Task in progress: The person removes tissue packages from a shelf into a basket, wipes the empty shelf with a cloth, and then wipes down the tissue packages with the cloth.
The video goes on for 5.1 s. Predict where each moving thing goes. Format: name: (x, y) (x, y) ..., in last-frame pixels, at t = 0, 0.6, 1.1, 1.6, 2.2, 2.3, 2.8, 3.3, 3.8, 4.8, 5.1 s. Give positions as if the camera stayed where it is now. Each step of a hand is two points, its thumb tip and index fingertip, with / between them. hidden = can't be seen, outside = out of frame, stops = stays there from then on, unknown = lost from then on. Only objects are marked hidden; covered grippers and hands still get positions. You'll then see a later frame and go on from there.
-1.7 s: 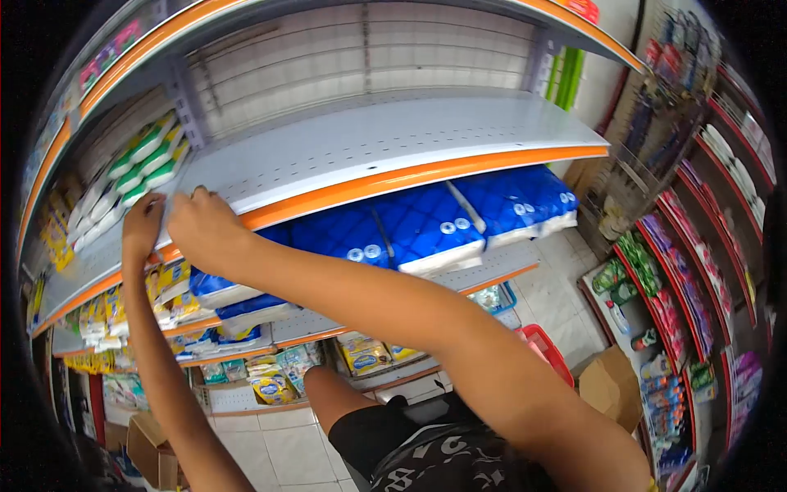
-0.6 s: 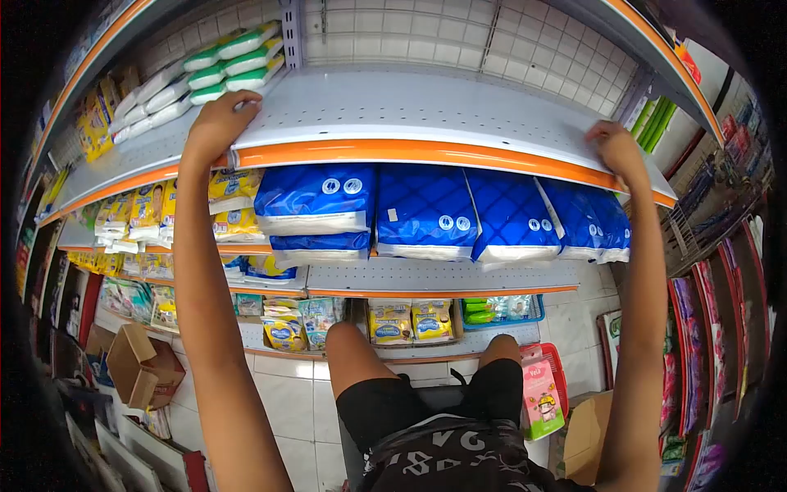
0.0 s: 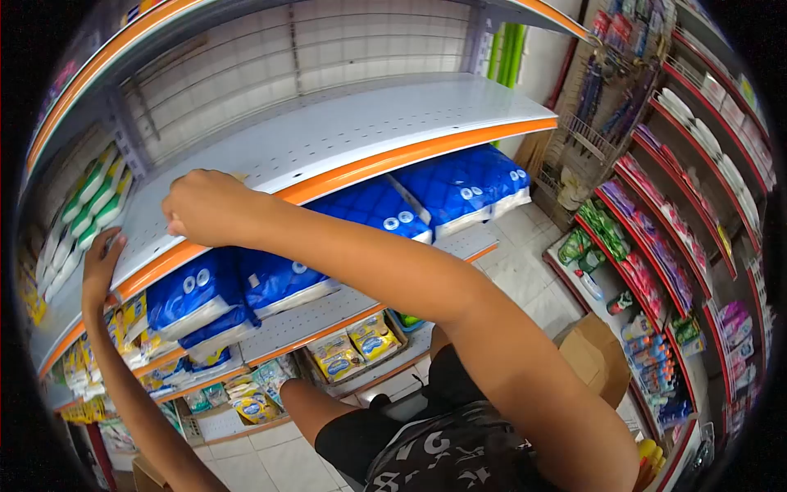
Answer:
pale yellow cleaning cloth: (236, 178) (524, 94) (441, 95) (140, 196) (310, 140) (296, 162) (136, 192) (493, 83) (479, 199) (380, 350) (371, 350)
left hand: (119, 240)/(116, 232) (114, 239)/(111, 233) (119, 238)/(115, 232) (114, 238)/(118, 225) (113, 240)/(117, 224) (115, 241)/(119, 226) (116, 242)/(118, 233) (117, 242)/(119, 227) (127, 246)/(130, 226) (355, 356)/(349, 340) (329, 349)/(322, 357)
right hand: (178, 237)/(179, 223) (515, 97)/(524, 91) (428, 99)/(438, 98) (138, 211)/(149, 199) (301, 156)/(291, 140) (291, 180)/(277, 163) (133, 215)/(132, 203) (475, 87)/(479, 89) (503, 144)/(474, 147) (401, 340)/(410, 332) (412, 351)/(399, 327)

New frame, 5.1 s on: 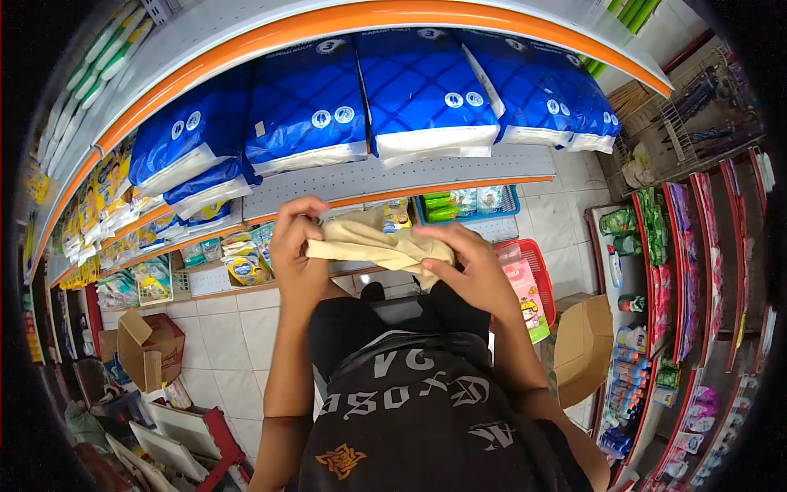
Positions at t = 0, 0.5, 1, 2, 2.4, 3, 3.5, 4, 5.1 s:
pale yellow cleaning cloth: (379, 246) (330, 254) (358, 270) (410, 240) (407, 247) (411, 236) (404, 231) (398, 324) (311, 282)
left hand: (328, 231)/(316, 239) (306, 240)/(314, 224) (311, 250)/(321, 244) (357, 255)/(346, 231) (357, 245)/(337, 221) (359, 236)/(350, 219) (344, 239)/(336, 220) (358, 255)/(363, 248) (320, 284)/(326, 243)
right hand: (427, 263)/(423, 229) (396, 300)/(395, 280) (433, 222)/(416, 225) (470, 241)/(464, 219) (467, 232)/(461, 216) (483, 206)/(478, 197) (479, 203)/(476, 191) (468, 245)/(460, 239) (422, 245)/(401, 239)

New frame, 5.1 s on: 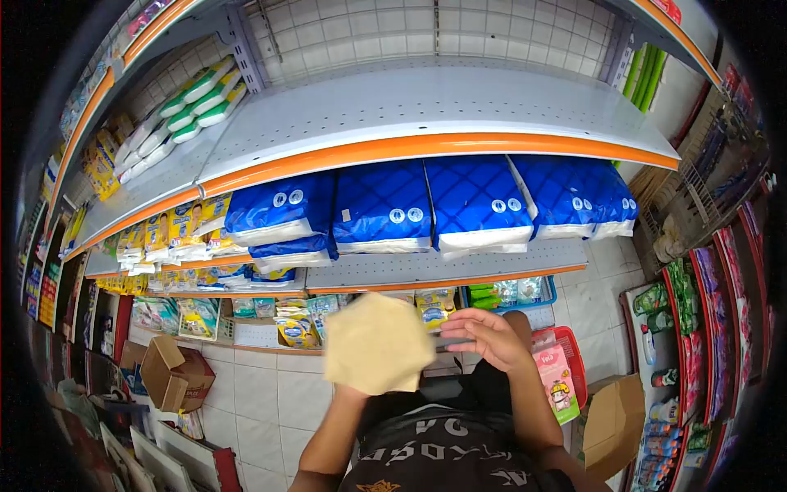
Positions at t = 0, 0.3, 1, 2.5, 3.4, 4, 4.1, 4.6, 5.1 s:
pale yellow cleaning cloth: (376, 343) (140, 265) (304, 120) (495, 135) (382, 140) (626, 158) (637, 161) (640, 163) (491, 141)
left hand: (384, 345)/(392, 314) (163, 235)/(154, 213) (320, 109)/(313, 98) (519, 119)/(508, 101) (402, 147)/(370, 116) (644, 155)/(632, 130) (656, 158)/(642, 135) (660, 160)/(649, 135) (497, 137)/(494, 96)
right hand: (469, 322)/(453, 317) (459, 325)/(447, 322) (467, 308)/(463, 308) (446, 316)/(449, 317) (435, 330)/(439, 327) (436, 318)/(440, 320) (435, 318)/(439, 321) (435, 320)/(439, 318) (438, 323)/(445, 328)

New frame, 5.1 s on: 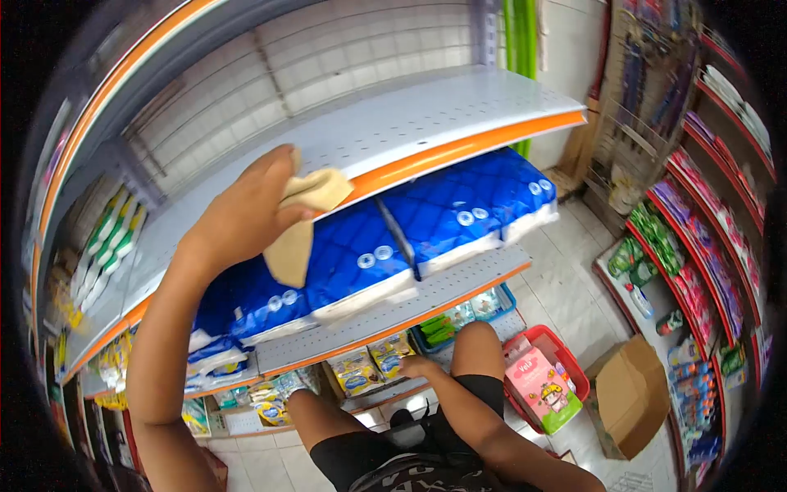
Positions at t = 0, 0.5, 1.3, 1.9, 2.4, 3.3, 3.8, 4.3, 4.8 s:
pale yellow cleaning cloth: (301, 212) (131, 317) (171, 247) (497, 111) (571, 102) (123, 289) (176, 215) (450, 85) (484, 83)
left hand: (304, 206)/(291, 161) (128, 320)/(115, 299) (176, 236)/(176, 229) (529, 102)/(515, 95) (571, 100)/(552, 79) (115, 293)/(115, 286) (169, 220)/(174, 210) (461, 81)/(445, 81) (489, 87)/(489, 84)
right hand: (395, 371)/(405, 373) (409, 384)/(421, 382) (398, 380)/(402, 378) (369, 373)/(383, 378) (382, 365)/(393, 367) (393, 379)/(405, 377) (381, 377)/(396, 377) (373, 374)/(379, 373) (383, 365)/(391, 363)

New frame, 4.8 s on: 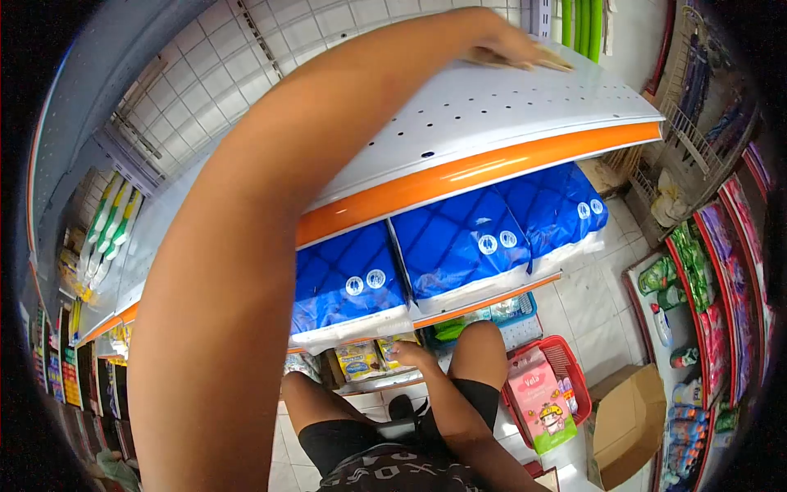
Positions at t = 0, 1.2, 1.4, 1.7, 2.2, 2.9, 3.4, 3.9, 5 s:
pale yellow cleaning cloth: (535, 58) (192, 160) (344, 71) (678, 153) (643, 157) (186, 291) (147, 306) (305, 223) (219, 427)
left hand: (542, 64)/(542, 60) (189, 155)/(193, 154) (342, 64)/(346, 69) (696, 148)/(682, 147) (651, 131)/(640, 128) (172, 309)/(170, 291) (154, 330)/(138, 311) (307, 258)/(293, 229) (195, 419)/(204, 416)
right hand: (385, 359)/(394, 356) (364, 369)/(378, 371) (362, 364)/(377, 366) (370, 358)/(381, 364) (379, 360)/(384, 355) (384, 360)/(400, 364) (391, 367)/(405, 368) (382, 363)/(398, 365) (384, 369)/(394, 366)

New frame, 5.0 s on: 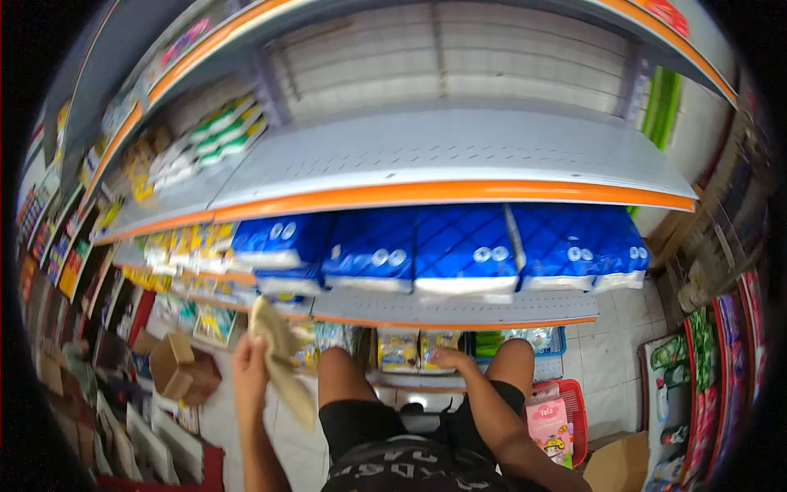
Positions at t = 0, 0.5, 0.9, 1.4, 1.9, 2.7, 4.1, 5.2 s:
pale yellow cleaning cloth: (280, 354) (371, 359) (410, 352) (418, 394) (407, 386) (402, 364) (438, 392) (425, 382)
left hand: (258, 337)/(267, 338) (349, 359)/(354, 334) (366, 350)/(356, 345) (411, 383)/(414, 383) (344, 348)/(347, 345) (380, 344)/(406, 340) (394, 387)/(402, 384) (425, 364)/(426, 350)
right hand: (425, 363)/(433, 364) (409, 367)/(398, 353) (430, 354)/(424, 349) (416, 389)/(421, 389) (487, 364)/(478, 357) (470, 375)/(430, 372) (467, 398)/(470, 390) (537, 439)/(575, 424)

